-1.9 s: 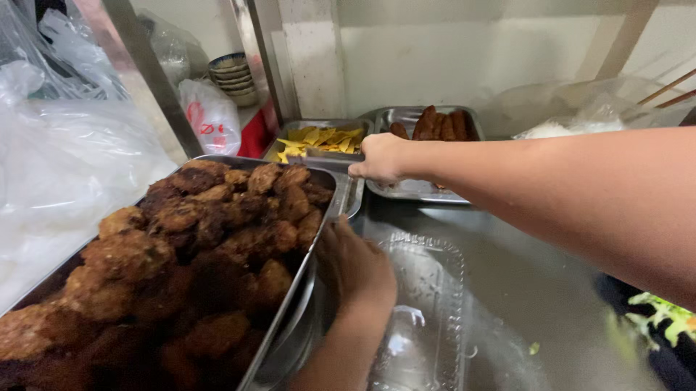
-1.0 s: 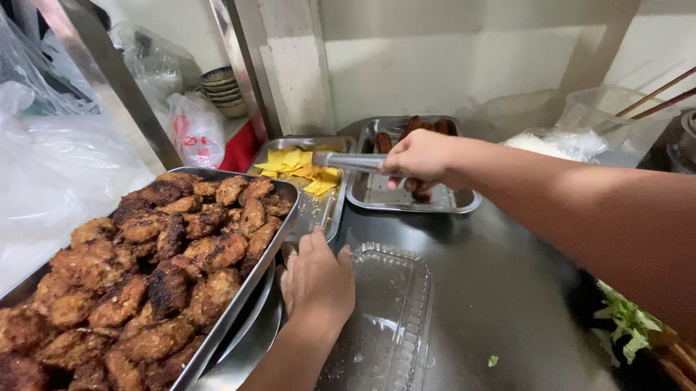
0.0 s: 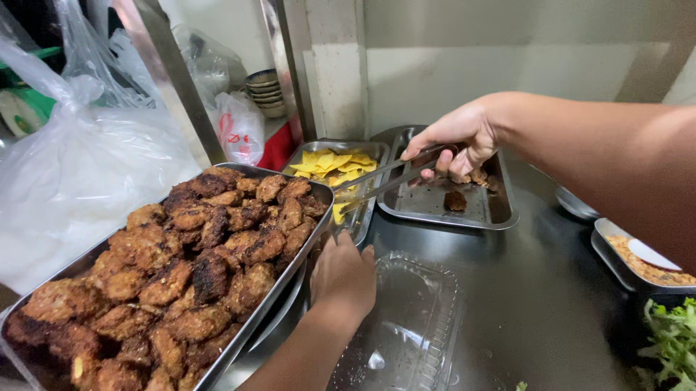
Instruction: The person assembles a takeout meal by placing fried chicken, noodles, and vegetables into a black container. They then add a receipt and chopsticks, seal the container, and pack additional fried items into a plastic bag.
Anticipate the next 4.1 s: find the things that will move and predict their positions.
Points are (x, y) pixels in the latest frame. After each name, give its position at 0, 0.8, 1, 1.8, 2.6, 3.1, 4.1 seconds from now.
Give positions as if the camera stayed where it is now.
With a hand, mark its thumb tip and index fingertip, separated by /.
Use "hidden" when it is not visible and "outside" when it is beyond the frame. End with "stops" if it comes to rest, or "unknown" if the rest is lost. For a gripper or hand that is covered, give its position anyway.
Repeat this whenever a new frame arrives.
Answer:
metal tongs: (389, 177) (407, 162) (459, 158) (577, 164) (591, 156) (597, 152) (576, 163)
black takeout container with noodles and vegetables: (674, 353) (674, 353) outside outside outside outside outside
left hand: (368, 248)/(348, 243) (568, 358)/(558, 356) outside outside (566, 336)/(572, 334) (568, 302)/(575, 298) (556, 346)/(539, 353)
right hand: (408, 157)/(416, 184) (419, 155)/(422, 173) (477, 153)/(475, 175) (604, 164)/(593, 187) (631, 159)/(624, 181) (640, 155)/(631, 177) (611, 163)/(603, 183)

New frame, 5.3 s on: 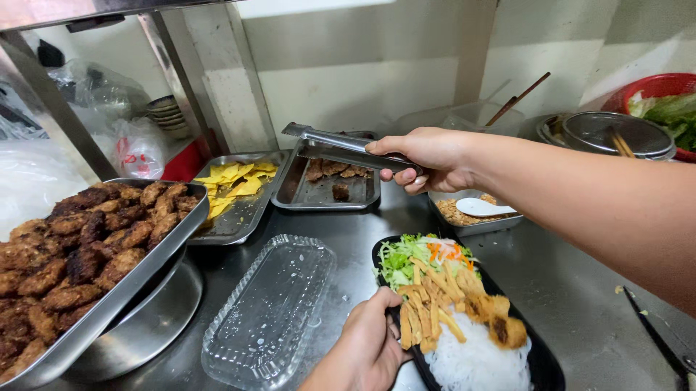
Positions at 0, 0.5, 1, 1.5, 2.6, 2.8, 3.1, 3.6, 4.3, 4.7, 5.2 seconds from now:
metal tongs: (350, 149) (278, 156) (247, 184) (254, 180) (257, 164) (244, 169) (247, 174) (252, 174) (355, 136) (390, 214) (294, 129)
black takeout container with noodles and vegetables: (461, 313) (396, 278) (360, 257) (361, 250) (323, 231) (331, 234) (336, 240) (334, 233) (310, 219) (310, 223) (313, 233)
bunch of yellow fried wonton chips: hidden hidden hidden hidden hidden hidden hidden (242, 187) (274, 150) (294, 229) (284, 236)
left hand: (398, 301)/(425, 292) (335, 254)/(378, 250) (306, 233)/(342, 233) (308, 226)/(341, 224) (272, 220)/(312, 216) (280, 220)/(321, 218) (283, 222)/(324, 222) (280, 220)/(320, 217) (264, 212)/(299, 206) (266, 215)/(298, 211) (266, 222)/(303, 219)
right hand: (370, 147)/(374, 162) (300, 157)/(313, 172) (268, 194)/(249, 172) (273, 189)/(277, 172) (282, 166)/(287, 147) (275, 170)/(267, 157) (279, 176)/(256, 167) (277, 179)/(284, 169) (406, 146)/(407, 136) (447, 223)/(402, 181) (321, 139)/(337, 117)

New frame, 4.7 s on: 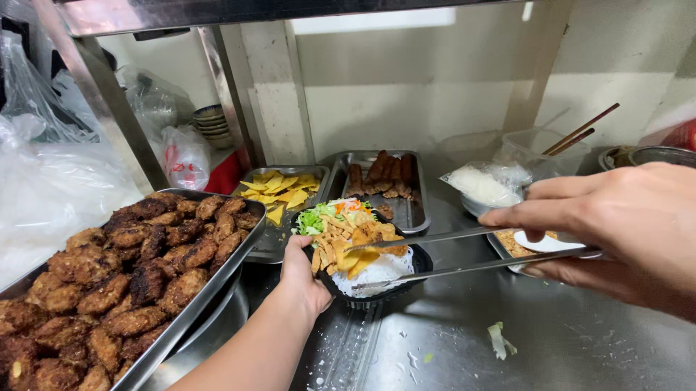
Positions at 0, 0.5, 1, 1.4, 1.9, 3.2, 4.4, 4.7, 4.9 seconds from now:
metal tongs: (468, 252) (350, 148) (286, 194) (287, 191) (286, 185) (479, 238) (329, 169) (279, 200) (291, 218)
black takeout container with noodles and vegetables: (361, 248) (367, 260) (387, 276) (388, 269) (383, 259) (367, 244) (396, 278) (451, 316) (456, 328)
bunch of yellow fried wonton chips: (355, 258) outside stops
bunch of yellow fried wonton chips: hidden hidden hidden hidden (279, 196) (366, 237) outside stops
left hand: (311, 234)/(343, 231) (312, 242)/(349, 240) (326, 245)/(367, 246) (326, 239)/(361, 234) (317, 237)/(358, 236) (316, 227)/(348, 223) (336, 243)/(383, 238) (384, 274)/(427, 275) (393, 289)/(425, 297)
right hand: (543, 271)/(482, 216) (388, 161)/(402, 137) (300, 208)/(300, 186) (313, 201)/(316, 186) (314, 190)/(322, 178) (535, 269)/(514, 220) (370, 173)/(386, 190) (293, 203)/(322, 204) (304, 232)/(316, 216)

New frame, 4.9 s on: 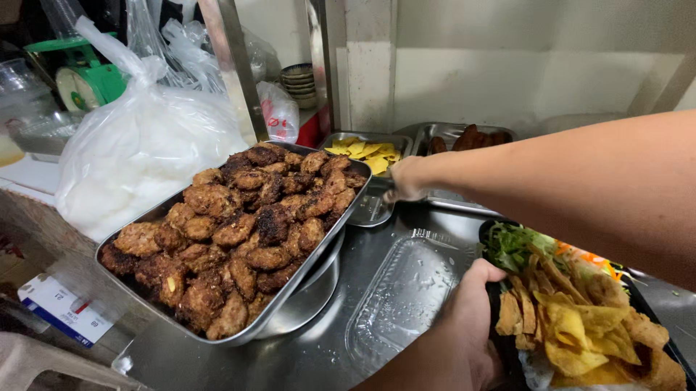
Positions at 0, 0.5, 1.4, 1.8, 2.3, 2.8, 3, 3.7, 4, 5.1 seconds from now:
metal tongs: (377, 187) (394, 208) stops
black takeout container with noodles and vegetables: (576, 320) (621, 359) outside outside outside outside outside outside outside outside
left hand: (501, 270)/(535, 284) (543, 294)/(588, 302) outside outside outside/(679, 310) outside outside outside outside/(652, 288) outside/(651, 310)
right hand: (386, 203)/(396, 188) (525, 117)/(516, 120) outside outside outside outside outside outside outside outside

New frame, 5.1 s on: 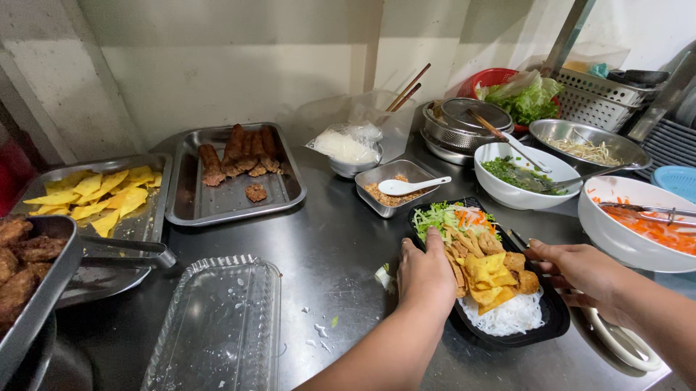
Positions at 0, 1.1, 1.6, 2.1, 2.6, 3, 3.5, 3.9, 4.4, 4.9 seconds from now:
black takeout container with noodles and vegetables: (489, 269) (485, 269) (483, 272) (482, 280) (474, 277) (478, 280) (488, 284) (438, 294) (429, 307) (429, 307)
bunch of yellow fried wonton chips: (493, 296) (493, 296) (493, 296) (493, 296) (493, 296) (493, 296) (493, 296) (493, 296) (408, 336) (420, 339)
bunch of yellow fried wonton chips: (489, 272) (489, 272) (489, 272) (489, 272) (489, 272) (489, 272) (489, 272) (489, 272) (489, 272) (405, 312)
left hand: (430, 228)/(403, 242) (433, 231)/(411, 244) (410, 222)/(391, 233) (406, 247)/(414, 287) (432, 262)/(431, 297) (406, 249)/(405, 275) (411, 242)/(413, 275) (350, 243)/(353, 269) (398, 329)/(370, 325) (403, 359)/(367, 338)
right hand: (533, 245)/(523, 262) (530, 244)/(540, 275) (535, 248)/(525, 268) (523, 250)/(512, 268) (510, 250)/(499, 269) (509, 248)/(499, 267) (498, 254)/(488, 258) (464, 255)/(454, 265) (450, 248)/(448, 232) (404, 308)/(405, 282)

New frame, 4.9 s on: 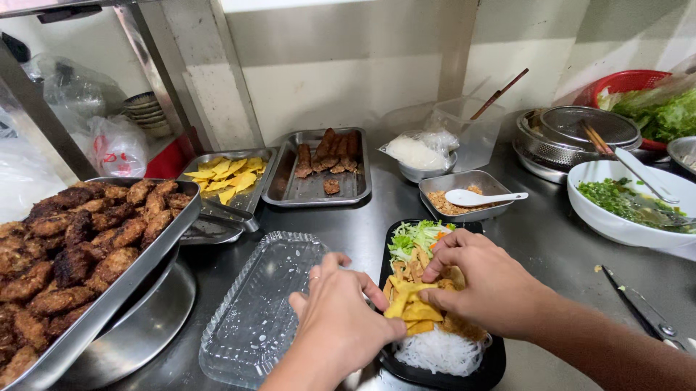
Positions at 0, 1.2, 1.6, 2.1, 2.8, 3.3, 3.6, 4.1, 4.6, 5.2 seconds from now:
clear plastic lid: (264, 307) (264, 307) (264, 307) (264, 307) (276, 304) (295, 280) (293, 241) (320, 172) (429, 116) (631, 229)
bunch of yellow fried wonton chips: (418, 323) (418, 338) (424, 337) stops
bunch of yellow fried wonton chips: (415, 301) (415, 299) (425, 291) (431, 299) stops
left hand: (401, 336)/(378, 312) (415, 354)/(407, 322) (412, 295)/(409, 272) (374, 257)/(372, 268) (311, 281)/(250, 247) (289, 344)/(260, 224) (260, 295)/(289, 154) (248, 131)/(252, 146) (317, 191)/(320, 204) (382, 257)/(393, 283)
right hand: (421, 300)/(431, 279) (425, 296)/(441, 285) (432, 291)/(459, 288) (502, 267)/(495, 276) (427, 223)/(429, 195) (331, 293)/(302, 215) (327, 291)/(311, 181) (318, 158)/(332, 161) (423, 171)/(407, 159) (608, 242)/(616, 207)

